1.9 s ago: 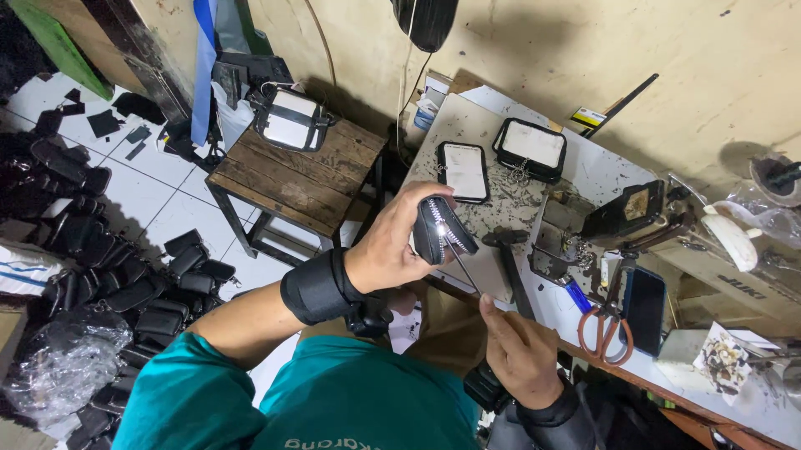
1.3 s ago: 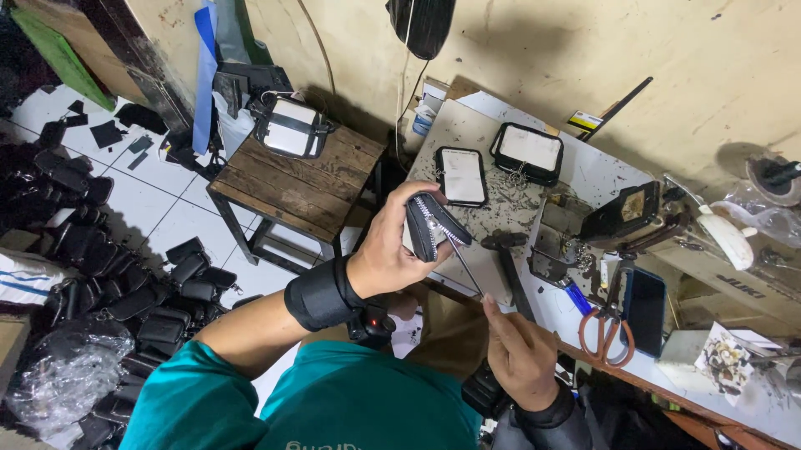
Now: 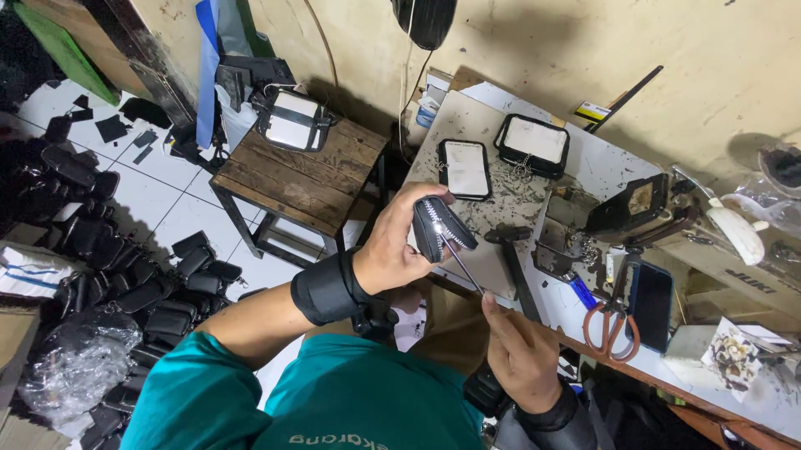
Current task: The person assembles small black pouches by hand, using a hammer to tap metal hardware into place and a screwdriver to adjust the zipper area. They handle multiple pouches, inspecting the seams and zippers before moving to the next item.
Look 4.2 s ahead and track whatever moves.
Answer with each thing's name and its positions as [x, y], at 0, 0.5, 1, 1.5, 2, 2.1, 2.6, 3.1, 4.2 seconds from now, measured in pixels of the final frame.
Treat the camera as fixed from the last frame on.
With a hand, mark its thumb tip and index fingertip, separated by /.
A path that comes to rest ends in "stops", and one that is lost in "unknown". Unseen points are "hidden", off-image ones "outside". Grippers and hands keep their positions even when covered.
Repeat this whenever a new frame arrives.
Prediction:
black zippered pouch: [439, 229] [441, 226] [439, 220] [444, 215] [447, 208] [442, 206] [422, 218] [422, 244] [411, 228]
red-handled screwdriver: [476, 284] [475, 285] [474, 278] [476, 273] [477, 260] [475, 261] [498, 266] [497, 283] [472, 287]
left hand: [457, 246]/[442, 193] [461, 248]/[445, 189] [458, 245]/[441, 182] [462, 241]/[445, 178] [466, 240]/[447, 172] [462, 234]/[445, 168] [434, 273]/[449, 187] [424, 282]/[457, 225] [450, 196]/[425, 188]
right hand: [498, 320]/[492, 306] [495, 316]/[490, 303] [496, 312]/[490, 297] [498, 312]/[493, 293] [500, 308]/[494, 284] [496, 305]/[492, 278] [539, 321]/[533, 290] [549, 320]/[527, 298] [525, 323]/[504, 294]

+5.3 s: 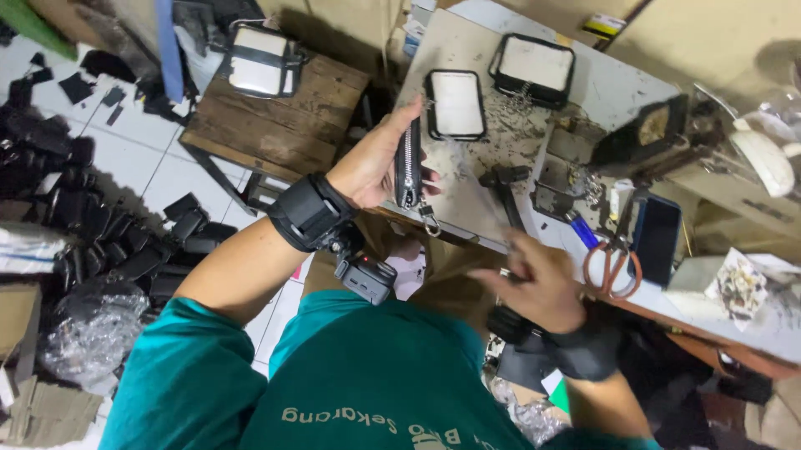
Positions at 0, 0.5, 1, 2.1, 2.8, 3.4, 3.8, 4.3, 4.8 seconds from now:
black zippered pouch: [408, 162] [462, 176] [447, 177] [442, 194] [411, 189] [417, 193] [415, 188] [409, 174] [406, 167]
red-handled screwdriver: [497, 215] [521, 124] [554, 148] [506, 130] [507, 212] [492, 239] [489, 244] [499, 233] [491, 229]
left hand: [429, 96]/[426, 130] [463, 172]/[453, 127] [463, 213]/[468, 140] [446, 223]/[463, 160] [412, 216]/[440, 162] [431, 230]/[444, 177] [430, 229]/[438, 177] [432, 200]/[432, 137] [422, 182]/[427, 132]
right hand: [484, 271]/[505, 233] [495, 195]/[493, 210] [477, 216]/[494, 197] [510, 201]/[507, 193] [548, 243]/[539, 228] [532, 246]/[533, 267] [524, 261]/[541, 264] [544, 238]/[545, 243] [540, 242]/[537, 239]

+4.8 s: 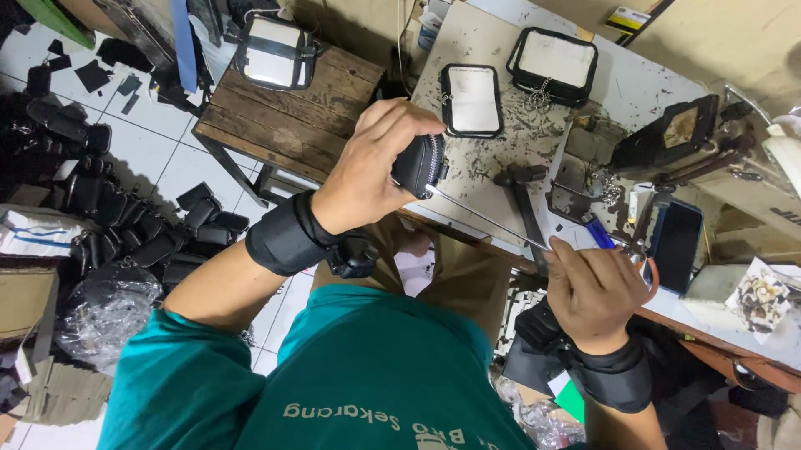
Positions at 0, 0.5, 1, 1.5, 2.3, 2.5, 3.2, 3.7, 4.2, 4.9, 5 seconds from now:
black zippered pouch: [421, 164] [423, 166] [412, 157] [415, 175] [459, 214] [459, 205] [444, 199] [439, 180] [453, 171] [465, 174] [467, 176]
red-handled screwdriver: [507, 230] [508, 239] [537, 223] [577, 201] [569, 213] stops
left hand: [436, 180]/[443, 128] [430, 178]/[443, 133] [433, 173]/[431, 121] [453, 206]/[420, 149] [485, 246]/[488, 211] [481, 245]/[486, 209] [474, 233]/[457, 171] [460, 232]/[446, 111] [445, 188]/[444, 129] [461, 194]/[457, 127] [464, 196]/[457, 127]
right hand: [557, 244]/[554, 241] [553, 258]/[555, 255] [576, 249]/[563, 247] [571, 251]/[579, 221] [465, 256]/[500, 182] [467, 237]/[484, 193] [460, 241]/[499, 173] [455, 227]/[477, 192] [514, 201]/[540, 162] [495, 205]/[544, 161] [493, 206]/[542, 162]

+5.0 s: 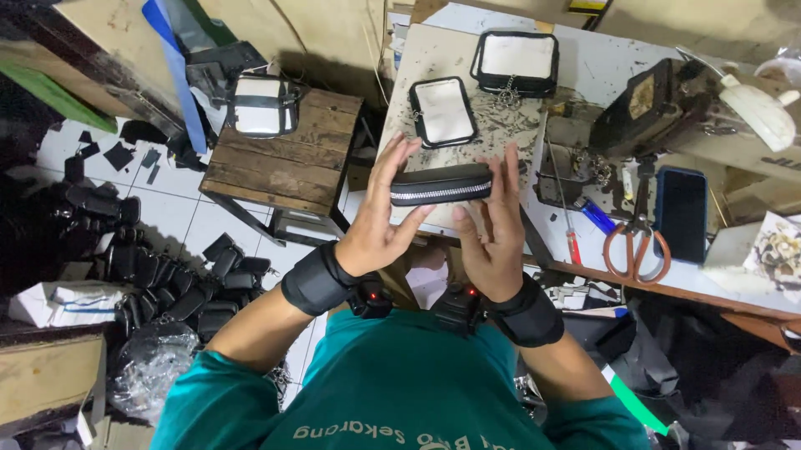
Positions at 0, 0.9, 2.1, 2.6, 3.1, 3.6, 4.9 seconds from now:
black zippered pouch: [441, 185] [451, 197] [531, 294] outside outside outside hidden
left hand: [431, 204]/[404, 143] [435, 219]/[431, 172] [513, 270]/[529, 244] [479, 219]/[483, 206] [460, 199]/[457, 197] [463, 207]/[463, 195] [390, 179]/[392, 167]
right hand: [461, 209]/[497, 158] [488, 214]/[511, 170] [568, 326]/[588, 299] outside outside outside outside

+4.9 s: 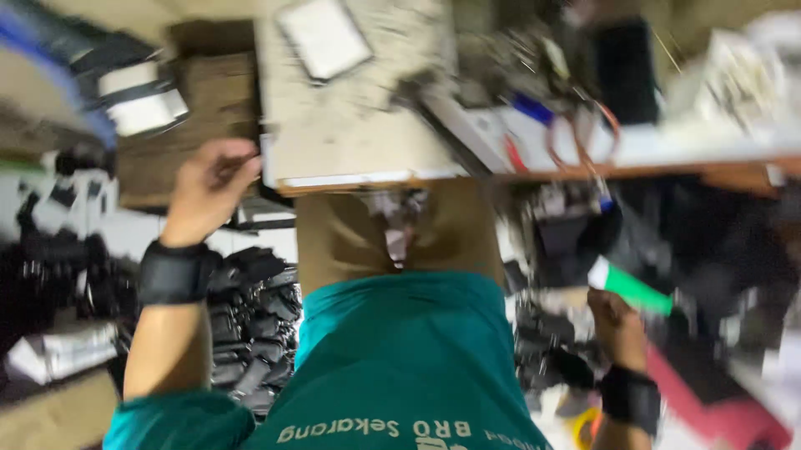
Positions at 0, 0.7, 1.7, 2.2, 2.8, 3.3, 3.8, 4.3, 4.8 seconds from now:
white and black unfinished pouch: [138, 96] [120, 123] [66, 198] [326, 176] [320, 188] [317, 182] stops
black hammer: [441, 122] [441, 122] [429, 119] [433, 101] [433, 112] stops
left hand: [256, 164]/[250, 150] [149, 156]/[116, 164] [57, 196]/[22, 179] [304, 167]/[266, 123] [303, 179]/[290, 151] [363, 204]/[355, 202] [356, 191]/[353, 192] [353, 191]/[350, 196] [343, 198]/[328, 204]
right hand: [594, 299]/[593, 295] [485, 245]/[482, 234] [472, 145]/[465, 114] [469, 133]/[458, 102] [389, 208]/[367, 205] [372, 192]/[377, 191] [367, 181]/[373, 180] stops

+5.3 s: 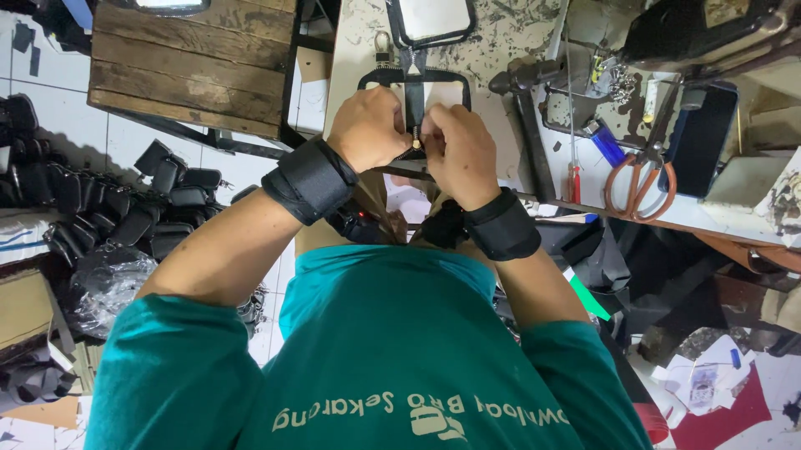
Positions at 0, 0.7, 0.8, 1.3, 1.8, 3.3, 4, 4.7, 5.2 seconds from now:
white and black unfinished pouch: [414, 114] [415, 106] [412, 104] [417, 111] [416, 122] [419, 136] [420, 131] [413, 123] [416, 121]
black hammer: [528, 124] [528, 124] [528, 124] [528, 124] [528, 124] [528, 124] [528, 124] [531, 94] [425, 121]
left hand: [402, 137]/[391, 140] [399, 153]/[402, 146] [397, 148]/[402, 137] [414, 78]/[404, 49] [407, 84]/[425, 81] [412, 120]/[414, 122] [413, 154]/[421, 119] [383, 124]/[355, 76] [382, 120]/[360, 74]
right hand: [432, 135]/[432, 136] [426, 129]/[419, 132] [426, 133]/[418, 127] [447, 142]/[418, 126] [439, 137]/[431, 115] [429, 128]/[423, 114] [432, 142]/[422, 107] [531, 119]/[537, 98] [439, 142]/[435, 106]

